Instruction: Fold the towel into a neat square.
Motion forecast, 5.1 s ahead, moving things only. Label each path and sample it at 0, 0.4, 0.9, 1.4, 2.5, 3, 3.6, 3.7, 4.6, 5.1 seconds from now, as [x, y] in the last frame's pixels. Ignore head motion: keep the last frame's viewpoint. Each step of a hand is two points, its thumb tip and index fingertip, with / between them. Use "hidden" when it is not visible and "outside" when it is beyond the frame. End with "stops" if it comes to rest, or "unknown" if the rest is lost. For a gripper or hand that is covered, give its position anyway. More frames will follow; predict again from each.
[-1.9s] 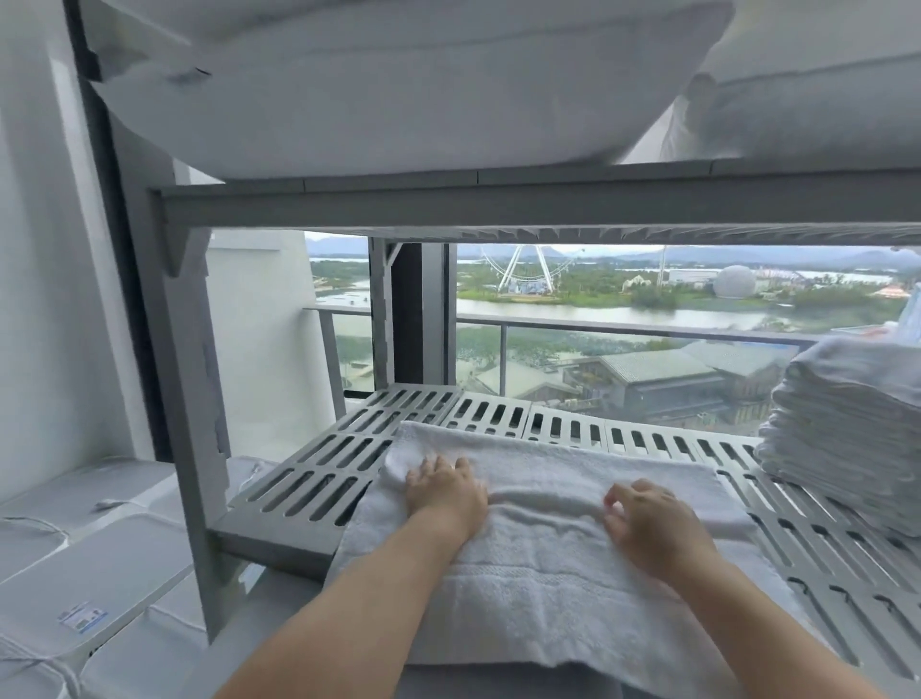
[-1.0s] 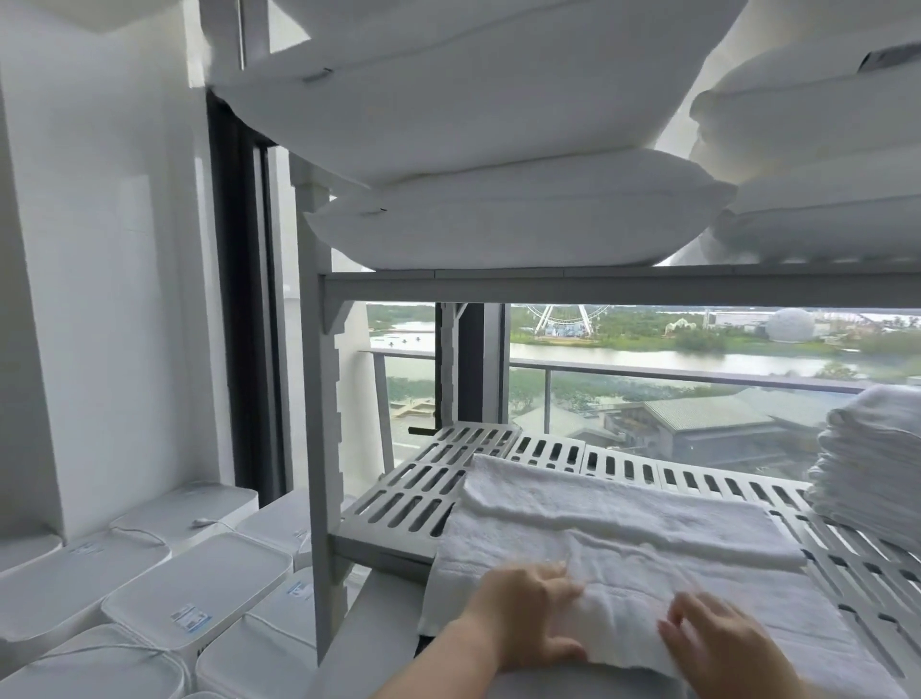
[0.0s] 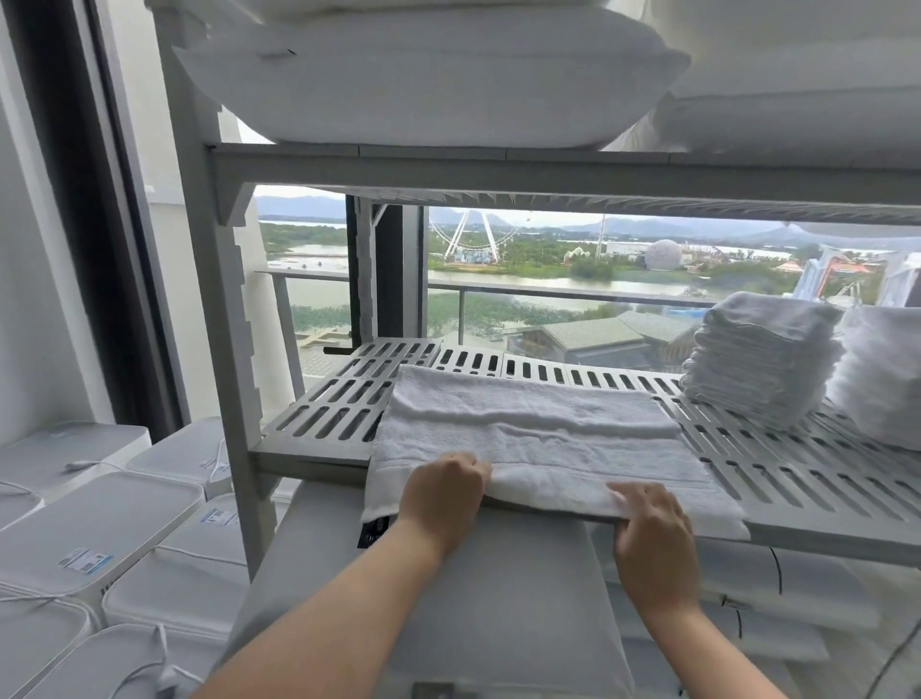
white towel: [535, 450] [545, 417] [534, 400] [520, 409] [514, 407] [515, 407] [515, 404] [511, 399] [445, 403] [445, 400]
left hand: [453, 475]/[476, 468] [465, 396]/[476, 401] [455, 356]/[465, 366] [466, 370]/[464, 372] [570, 383]/[561, 383] [596, 397]/[565, 384] [590, 393]/[559, 374] [568, 394]/[554, 374] [398, 338]/[417, 374] [395, 330]/[410, 361]
right hand: [636, 529]/[617, 498] [638, 432]/[626, 417] [590, 375]/[582, 374] [555, 377]/[561, 371] [632, 395]/[661, 401] [621, 398]/[635, 409] [617, 378]/[632, 375] [615, 368]/[626, 369] [432, 353]/[444, 338] [436, 331]/[434, 356]

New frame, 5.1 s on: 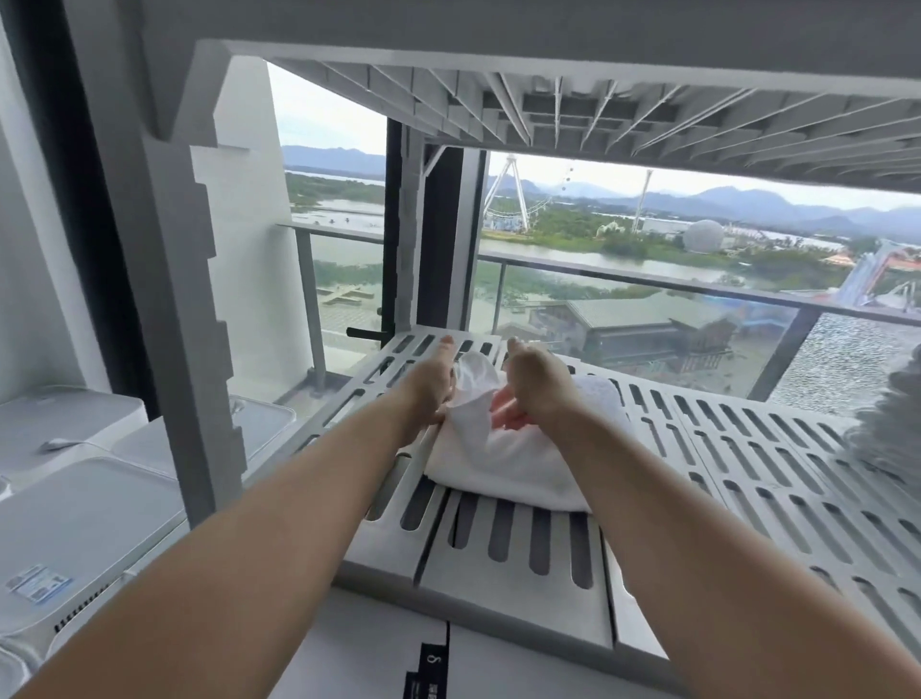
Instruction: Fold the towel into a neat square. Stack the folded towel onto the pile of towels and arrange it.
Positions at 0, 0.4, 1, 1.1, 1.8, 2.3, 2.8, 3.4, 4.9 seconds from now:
white towel: [518, 447] [543, 439] [525, 444] [536, 441] [550, 443] [603, 485] [690, 528] outside outside
left hand: [452, 336]/[468, 377] [483, 371]/[471, 354] [448, 399]/[479, 373] [449, 400]/[474, 374] [523, 379]/[501, 404] [573, 457]/[577, 430] [681, 547]/[638, 468] outside outside
right hand: [514, 343]/[506, 377] [494, 398]/[473, 395] [538, 383]/[538, 379] [492, 402]/[506, 395] [509, 459]/[515, 461] [655, 464]/[640, 467] [734, 551]/[749, 535] outside outside

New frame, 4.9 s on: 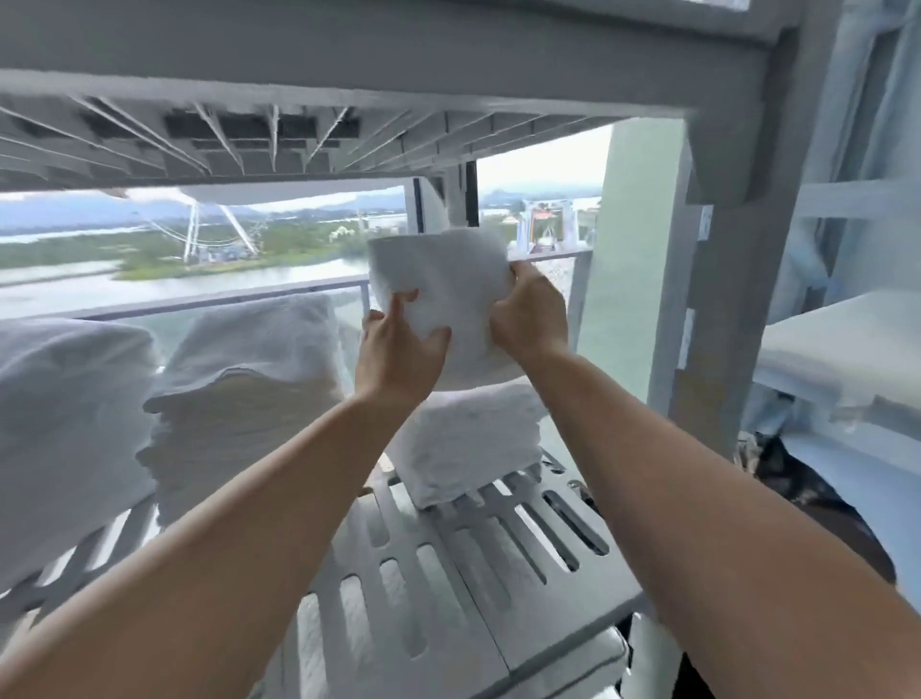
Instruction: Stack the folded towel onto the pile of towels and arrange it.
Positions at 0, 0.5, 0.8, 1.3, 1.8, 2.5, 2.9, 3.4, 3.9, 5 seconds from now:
white towel: [449, 303] [441, 319] [450, 323] [438, 327] [436, 322] [435, 320] [437, 318] [438, 322] [446, 316] [466, 318]
stack of folded white towels: [468, 437] [468, 437] [468, 437] [463, 408] [450, 390] [453, 386] [452, 383] [448, 379] [445, 374] [458, 367]
stack of folded white towels: [252, 404] [252, 404] [252, 404] [252, 404] [252, 404] [252, 404] [252, 404] [252, 404] [252, 404] [308, 399]
left hand: [445, 330]/[413, 295] [416, 323]/[415, 349] [415, 296]/[407, 297] [383, 346]/[389, 350] [390, 358]/[405, 366] [389, 370]/[398, 366] [376, 362]/[395, 371] [377, 357]/[415, 363] [386, 382]/[419, 383] [218, 401]/[278, 410]
right hand: [510, 309]/[504, 286] [521, 316]/[510, 308] [536, 325]/[519, 310] [530, 333]/[521, 350] [488, 328]/[470, 354] [500, 333]/[473, 345] [520, 329]/[509, 347] [417, 373]/[429, 345] [437, 356]/[443, 346] [252, 387]/[277, 361]

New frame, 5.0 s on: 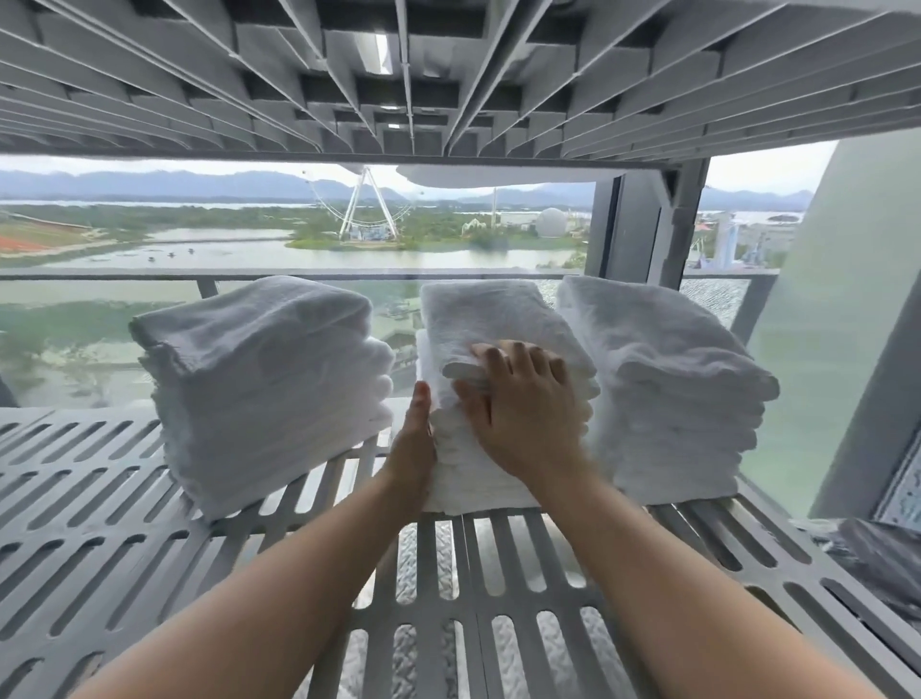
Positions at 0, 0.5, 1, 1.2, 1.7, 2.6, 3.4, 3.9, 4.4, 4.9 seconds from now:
stack of folded white towels: [497, 396] [506, 400] [500, 406] [497, 408] [506, 418] [517, 397] [523, 401] stops
stack of folded white towels: [262, 392] [262, 392] [262, 392] [262, 392] [262, 392] [262, 392] [261, 384] [312, 399] [356, 392] [351, 388]
left hand: [423, 382]/[468, 402] [426, 351]/[471, 371] [430, 353]/[466, 368] [430, 340]/[444, 349] [439, 349]/[451, 349] [392, 408]/[415, 411] [137, 360]/[200, 383] [231, 366]/[261, 392] [305, 363]/[336, 374] [300, 318]/[329, 331]
right hand: [465, 377]/[484, 353] [486, 366]/[498, 366] [474, 295]/[490, 321] [449, 289]/[451, 283] [461, 299]/[466, 305] [432, 372]/[439, 351] [118, 376]/[179, 327] [240, 331]/[274, 315] [303, 348]/[324, 342] [287, 387]/[319, 342]

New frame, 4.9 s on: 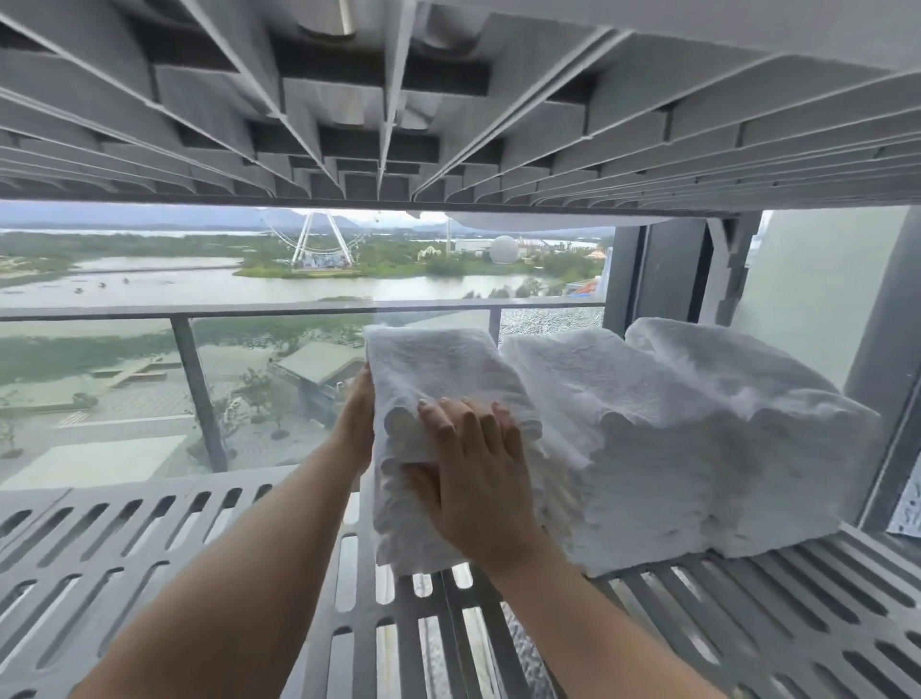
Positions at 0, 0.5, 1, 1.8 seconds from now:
left hand: [381, 372]/[414, 385] [389, 393]/[390, 406] [387, 373]/[392, 374] [379, 467]/[399, 460]
right hand: [409, 455]/[433, 403] [423, 459]/[433, 421] [431, 445]/[444, 407] [457, 511]/[467, 449]

